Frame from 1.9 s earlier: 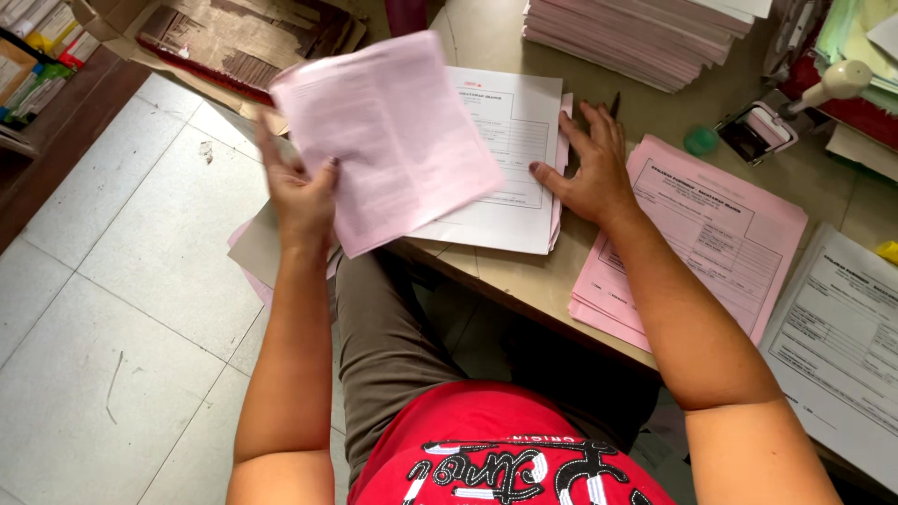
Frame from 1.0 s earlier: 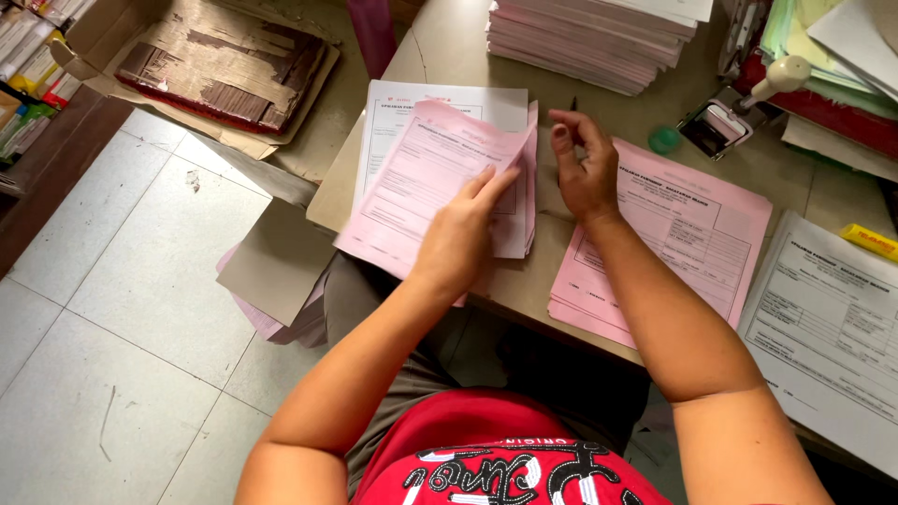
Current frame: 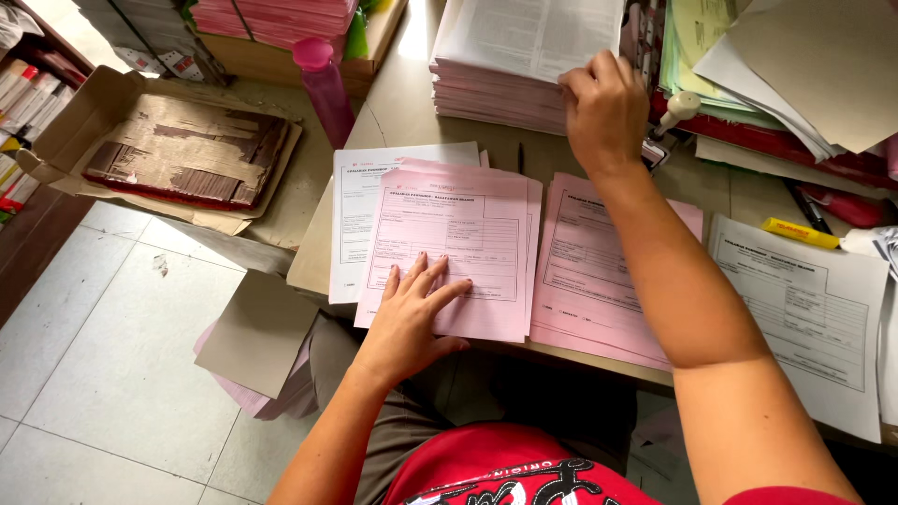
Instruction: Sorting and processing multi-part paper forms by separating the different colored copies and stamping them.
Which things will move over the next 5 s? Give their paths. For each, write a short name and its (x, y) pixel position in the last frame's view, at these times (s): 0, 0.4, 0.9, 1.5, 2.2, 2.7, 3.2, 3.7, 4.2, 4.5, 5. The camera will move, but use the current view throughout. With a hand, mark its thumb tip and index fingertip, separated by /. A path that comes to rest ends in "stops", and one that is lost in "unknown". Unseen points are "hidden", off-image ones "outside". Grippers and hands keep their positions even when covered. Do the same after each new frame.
bunch of white forms: (530, 31) (524, 93) (454, 243) (444, 242) (443, 239) (343, 164) (450, 247) (456, 243) (466, 242) (473, 238) (454, 220)
white printed form: hidden hidden hidden hidden hidden hidden hidden hidden hidden (530, 293) (507, 267)
left hand: (460, 346)/(468, 284) (442, 241)/(409, 200) (396, 256)/(367, 216) (484, 349)/(480, 281) (446, 293)/(439, 288) (299, 182)/(318, 182) (472, 346)/(458, 310) (476, 337)/(466, 301) (495, 329)/(483, 301) (506, 325)/(498, 304) (419, 260)/(421, 258)
right hand: (569, 84)/(564, 78) (537, 184)/(543, 170) (561, 258)/(556, 249) (538, 278)/(532, 259) (542, 291)/(544, 258) (532, 310)/(530, 281) (528, 301)/(534, 272) (528, 298)/(542, 278) (522, 298)/(531, 280) (529, 291)/(530, 279) (564, 299)/(555, 271)

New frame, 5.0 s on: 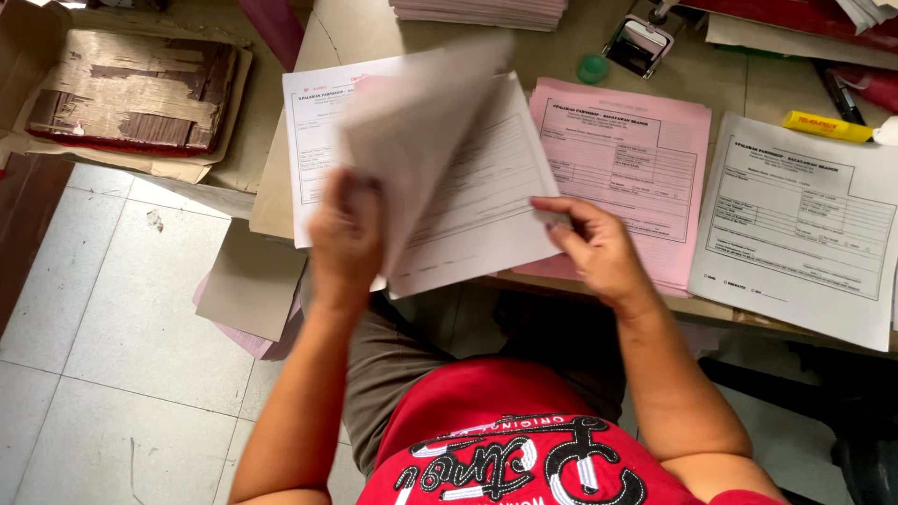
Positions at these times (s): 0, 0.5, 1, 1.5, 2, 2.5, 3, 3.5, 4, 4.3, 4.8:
bunch of pink forms: (391, 86) (391, 86) (391, 86) (391, 86) (391, 86) (383, 126) (435, 171) (475, 206) (298, 27) hidden hidden
bunch of white forms: (414, 147) (318, 130) (99, 68) (297, 63) (420, 153) (247, 18) (425, 114) (429, 146) (244, 1) (373, 126) (386, 126)
white printed form: (484, 196) (572, 197) (646, 183) (659, 174) (677, 159) (612, 162) (467, 239) hidden hidden hidden hidden
white printed form: (312, 140) (312, 140) (312, 140) (312, 140) (312, 140) (312, 140) (312, 140) (312, 140) (312, 140) (312, 140) (287, 158)
left hand: (380, 197)/(383, 195) (233, 149)/(176, 111) (47, 150)/(72, 94) (293, 157)/(314, 145) (413, 253)/(415, 240) (281, 138)/(242, 69) (423, 213)/(413, 217) (429, 241)/(430, 234) (265, 108)/(286, 73) (389, 210)/(392, 208) (385, 209)/(361, 155)
right hand: (548, 227)/(537, 197) (660, 245)/(655, 222) (728, 244)/(726, 221) (744, 238)/(744, 216) (758, 232)/(767, 205) (689, 229)/(701, 204) (530, 243)/(532, 208) (555, 207)/(574, 166) (481, 192)/(478, 141) (474, 175)/(476, 133) (436, 88)/(435, 88)

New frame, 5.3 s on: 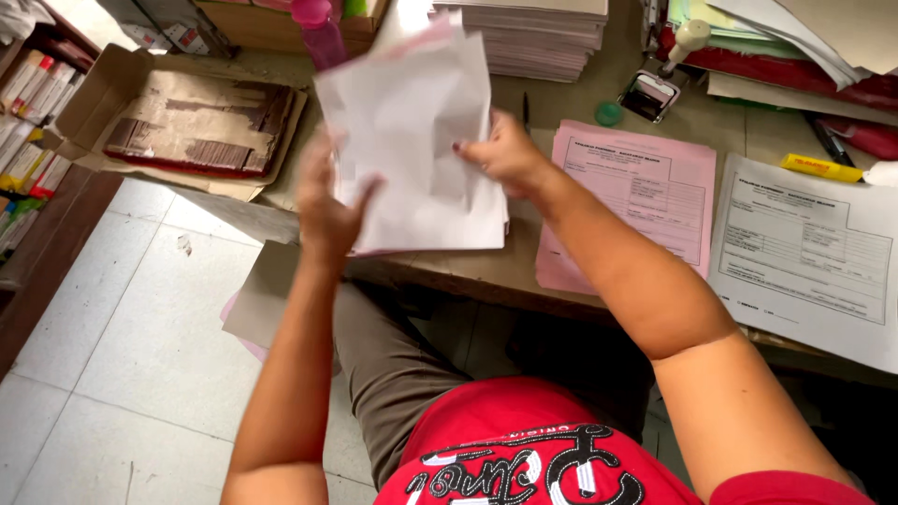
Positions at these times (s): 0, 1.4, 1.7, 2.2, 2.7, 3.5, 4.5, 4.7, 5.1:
bunch of white forms: (414, 143) (335, 79) (316, 75) (397, 108) outside outside stops
pink sheet with dense print: (468, 191) (468, 191) (468, 191) (468, 191) (468, 191) (468, 191) (417, 169) (420, 154) (413, 168)
left hand: (390, 187)/(363, 142) (334, 96)/(341, 104) (282, 127)/(262, 76) (340, 157)/(325, 138) (362, 140)/(359, 121) (396, 153)/(393, 136) (405, 163)/(393, 117) (392, 146)/(399, 137) (352, 162)/(346, 154)
right hand: (450, 148)/(454, 121) (384, 220)/(376, 115) (439, 91)/(420, 66) (468, 150)/(465, 136) outside outside (470, 154)/(474, 159) (492, 130)/(495, 128) (698, 8)/outside

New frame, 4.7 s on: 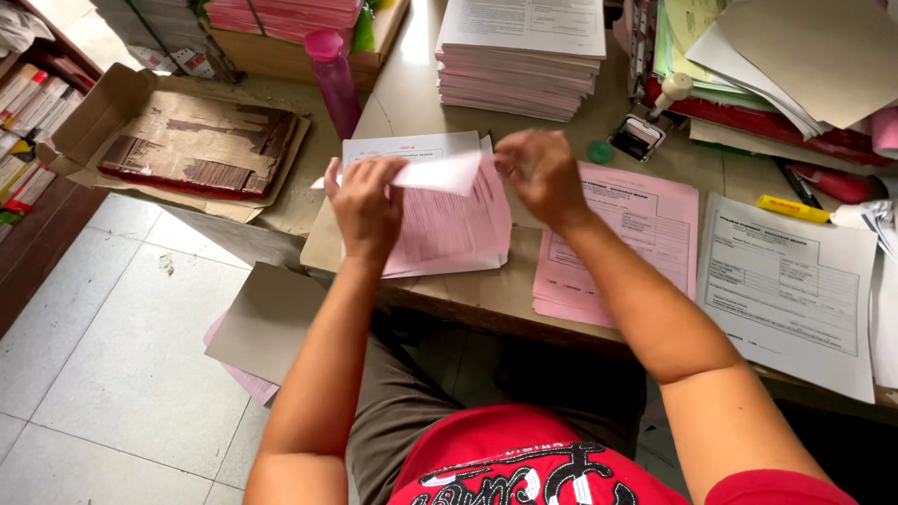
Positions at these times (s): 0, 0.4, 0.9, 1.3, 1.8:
numbering stamp with cream handle: (645, 126) (645, 126) (629, 102) (389, 244) (283, 351)
pink sheet with dense print: (428, 180) (416, 193) (419, 208) stops
left hand: (399, 171)/(406, 162) (359, 185)/(354, 177) (417, 193)/(393, 164) (313, 232)/(381, 206) (224, 335)/(262, 308)
right hand: (497, 160)/(499, 158) (681, 61)/(722, 23) (618, 89)/(646, 90) (464, 281)/(452, 225) (515, 147)/(495, 144)

